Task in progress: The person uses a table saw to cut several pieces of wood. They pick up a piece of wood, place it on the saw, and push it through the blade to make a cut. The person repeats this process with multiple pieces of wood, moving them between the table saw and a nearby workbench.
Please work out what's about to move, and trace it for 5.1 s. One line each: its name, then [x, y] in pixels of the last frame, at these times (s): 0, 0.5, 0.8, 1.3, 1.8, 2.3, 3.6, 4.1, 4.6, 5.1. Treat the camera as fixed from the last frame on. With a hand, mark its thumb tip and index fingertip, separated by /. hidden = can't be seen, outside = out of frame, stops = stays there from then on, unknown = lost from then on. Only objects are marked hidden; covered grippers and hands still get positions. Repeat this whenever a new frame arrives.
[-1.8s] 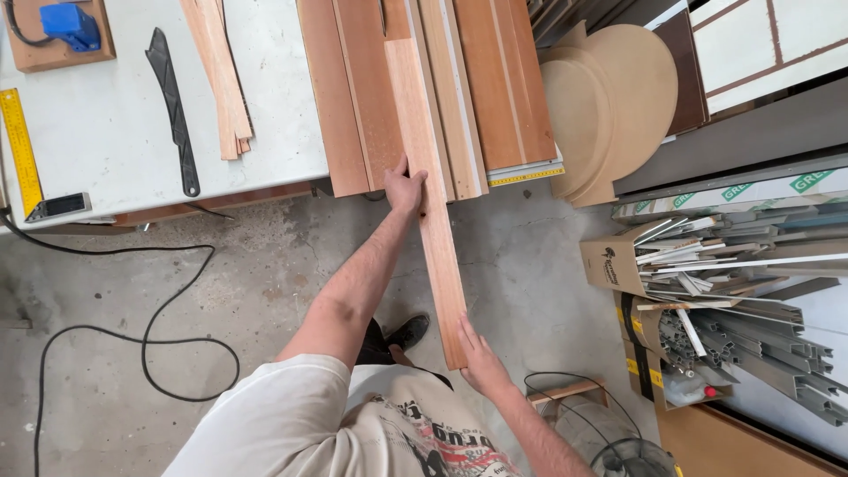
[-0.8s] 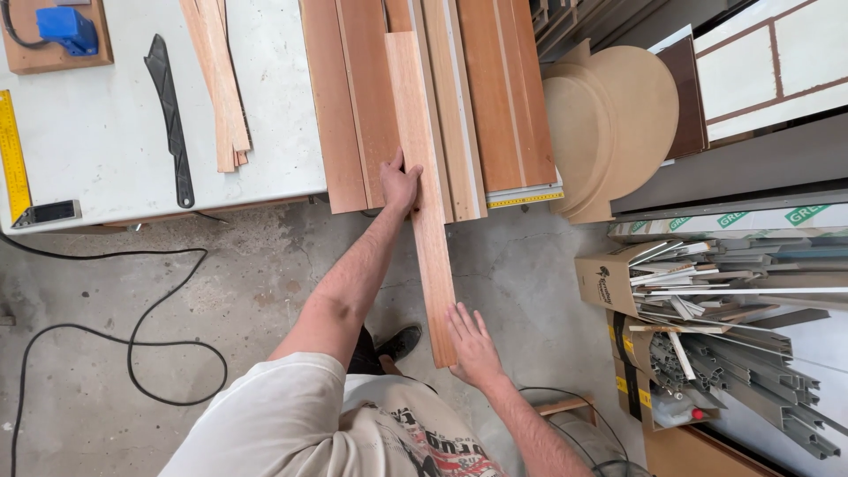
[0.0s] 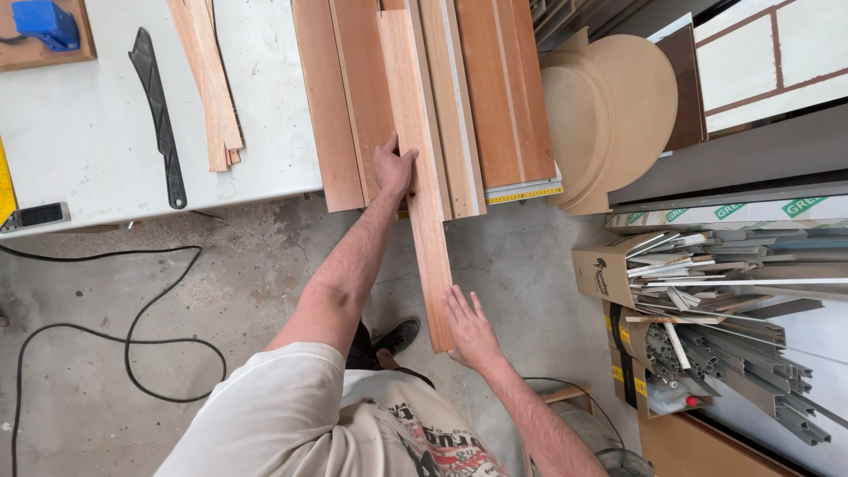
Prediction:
long pale wooden board with a dark knot: [421, 180] [420, 176] [421, 171] [422, 168] [419, 159] [417, 152] [414, 138] [413, 134] [413, 125] [411, 121]
left hand: [419, 152]/[397, 134] [414, 160]/[399, 143] [416, 159]/[403, 149] [415, 154]/[407, 157] [416, 160]/[402, 148] [412, 165]/[399, 150] [416, 162]/[398, 143] [415, 164]/[398, 145] [415, 161]/[401, 149] [416, 162]/[396, 141]
right hand: [454, 352]/[445, 299] [453, 346]/[444, 294] [453, 342]/[444, 290] [452, 338]/[443, 284] [451, 331]/[442, 278] [449, 324]/[440, 271] [448, 307]/[437, 256] [447, 299]/[435, 249] [447, 293]/[434, 241] [446, 283]/[432, 234]

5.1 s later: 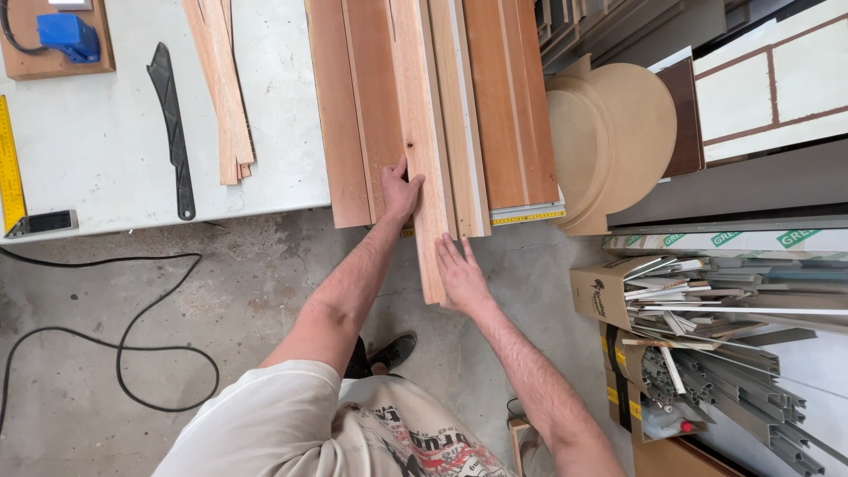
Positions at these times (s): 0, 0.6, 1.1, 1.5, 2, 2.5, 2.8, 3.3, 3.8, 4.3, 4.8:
long pale wooden board with a dark knot: [420, 138] [420, 131] [420, 123] [420, 117] [419, 105] [418, 94] [417, 90] [417, 85] [418, 80] [419, 74] [418, 67]
left hand: [423, 177]/[404, 157] [422, 172]/[405, 156] [423, 170]/[407, 154] [420, 169]/[405, 152] [422, 163]/[408, 153] [423, 161]/[407, 148] [421, 164]/[404, 145] [422, 161]/[406, 144] [422, 160]/[408, 144] [424, 161]/[409, 142] [425, 159]/[407, 136]
right hand: [449, 299]/[437, 249] [448, 292]/[437, 242] [447, 284]/[437, 231] [448, 276]/[436, 224] [447, 264]/[435, 212] [446, 253]/[434, 201] [444, 250]/[432, 197] [443, 243]/[432, 190] [440, 238]/[433, 182] [440, 233]/[433, 176] [441, 226]/[432, 169]

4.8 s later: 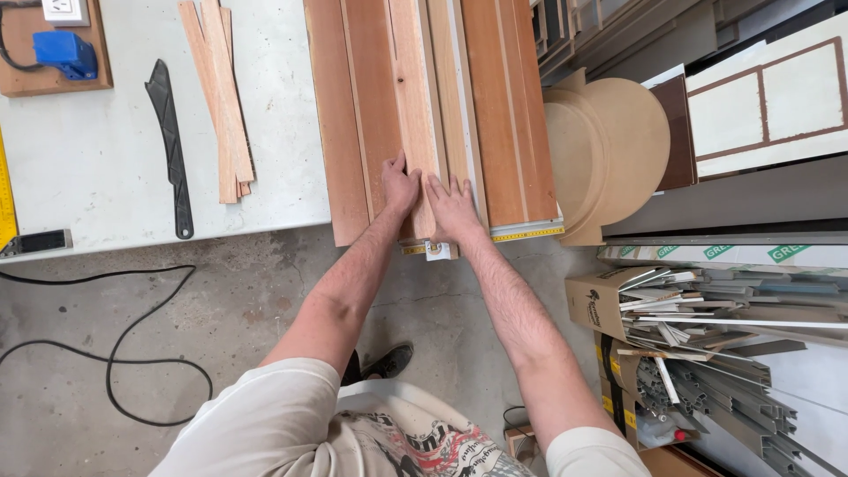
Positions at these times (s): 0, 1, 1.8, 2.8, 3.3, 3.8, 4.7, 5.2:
long pale wooden board with a dark knot: [413, 83] [413, 73] [412, 64] [411, 55] [410, 48] [411, 47] [409, 39] [404, 25]
left hand: [419, 173]/[401, 150] [418, 167]/[405, 155] [416, 163]/[402, 145] [422, 210]/[409, 168] [422, 205]/[409, 163] [420, 198]/[406, 156] [319, 219]/[301, 166] [319, 219]/[301, 166]
right hand: [436, 242]/[427, 185] [435, 230]/[426, 173] [434, 219]/[425, 163] [436, 206]/[425, 151] [434, 199]/[427, 141] [435, 193]/[427, 136] [432, 168]/[425, 109] [431, 153]/[423, 94]

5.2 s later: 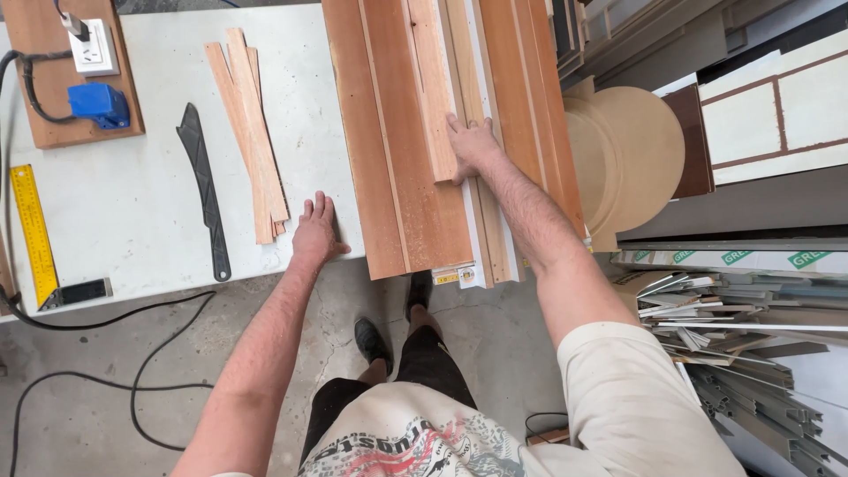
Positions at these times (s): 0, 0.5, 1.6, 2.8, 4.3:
long pale wooden board with a dark knot: [429, 60] [430, 50] [425, 26] [423, 1] outside
right hand: [458, 183]/[448, 125] [455, 168]/[446, 110] [449, 140]/[440, 81] [445, 112]/[436, 53] [407, 25]/outside

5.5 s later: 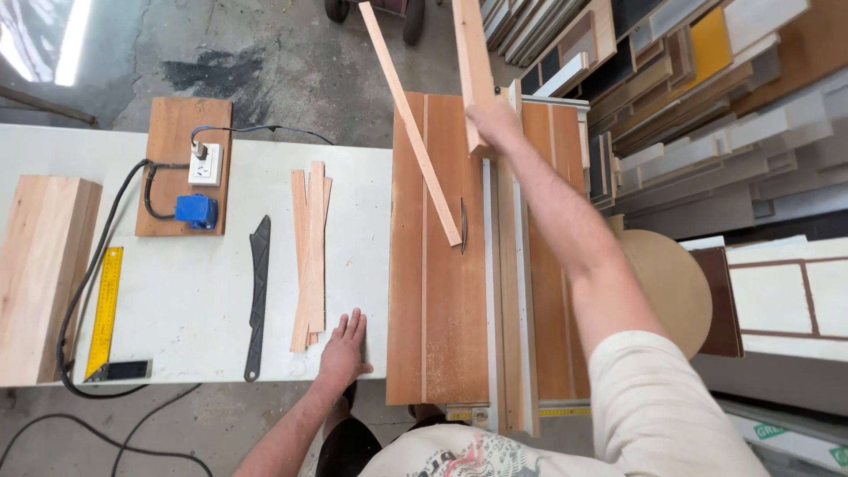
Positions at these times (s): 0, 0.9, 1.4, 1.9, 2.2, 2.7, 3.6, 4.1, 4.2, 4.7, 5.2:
long pale wooden board with a dark knot: [470, 46] hidden hidden hidden [379, 378] outside outside outside outside outside outside
long thin wooden strip: [411, 126] [413, 131] [365, 203] [347, 220] [353, 235] stops
left hand: [372, 371]/[363, 318] [409, 134]/[424, 127] [367, 214]/[366, 215] [346, 375]/[352, 348] outside/[308, 459] outside outside [12, 293]/[9, 279] [8, 295]/[10, 280] outside outside

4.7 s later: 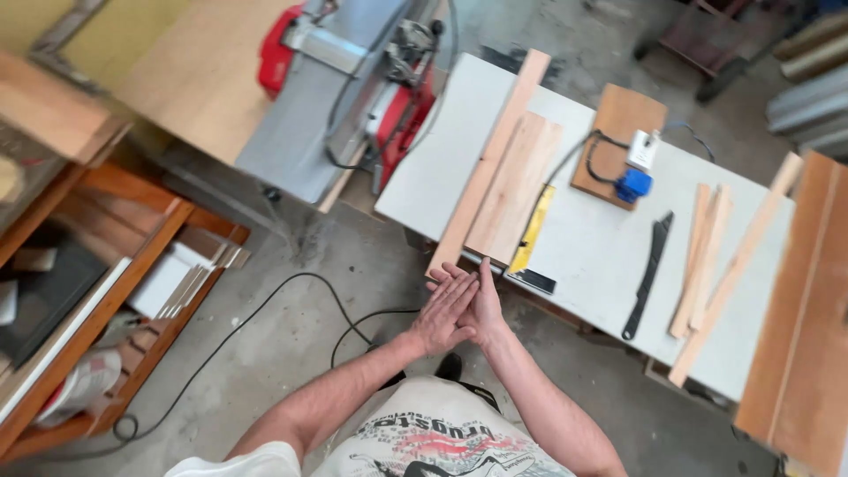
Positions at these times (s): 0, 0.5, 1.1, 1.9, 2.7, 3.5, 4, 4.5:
thick pale wooden plank: [46, 113] [46, 113] outside outside [448, 330] [567, 424] [591, 400] [616, 408]
left hand: [483, 334]/[482, 279] [139, 193]/[123, 196] [106, 136]/[43, 137] outside/[25, 172] [331, 395]/[371, 455] [481, 455]/outside [510, 449]/outside [541, 462]/outside
right hand: [487, 260]/[448, 266] [335, 283]/[347, 301] [270, 265]/[273, 280] [285, 288]/[288, 302] [456, 343]/[456, 314] [619, 364]/[598, 343] [633, 344]/[648, 349] [672, 359]/[645, 326]

